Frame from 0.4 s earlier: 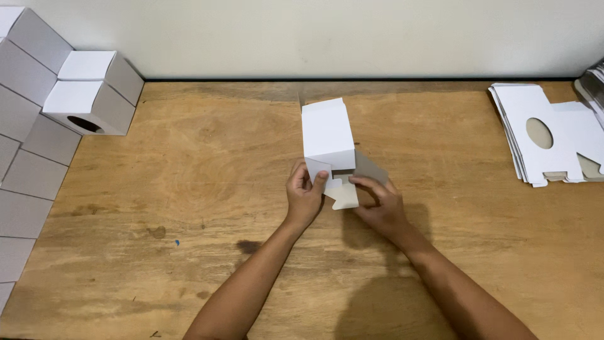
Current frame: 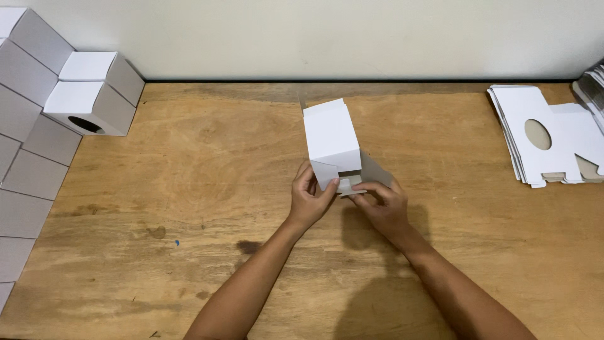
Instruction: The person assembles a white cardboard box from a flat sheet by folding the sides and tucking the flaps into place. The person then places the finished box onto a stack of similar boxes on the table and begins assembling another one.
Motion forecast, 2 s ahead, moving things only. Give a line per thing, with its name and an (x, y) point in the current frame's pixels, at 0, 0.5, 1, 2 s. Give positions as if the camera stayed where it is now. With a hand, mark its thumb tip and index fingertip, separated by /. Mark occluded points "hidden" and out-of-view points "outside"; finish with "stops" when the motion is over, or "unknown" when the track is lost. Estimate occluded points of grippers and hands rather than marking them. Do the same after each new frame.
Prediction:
partly folded white cardboard box: (334, 147) (335, 146) (335, 149) (346, 151)
left hand: (339, 178)/(332, 168) (334, 172)/(329, 168) (342, 180)/(335, 169) (349, 188)/(340, 182)
right hand: (353, 192)/(354, 184) (351, 195)/(354, 194) (354, 189)/(362, 180) (361, 186)/(368, 184)

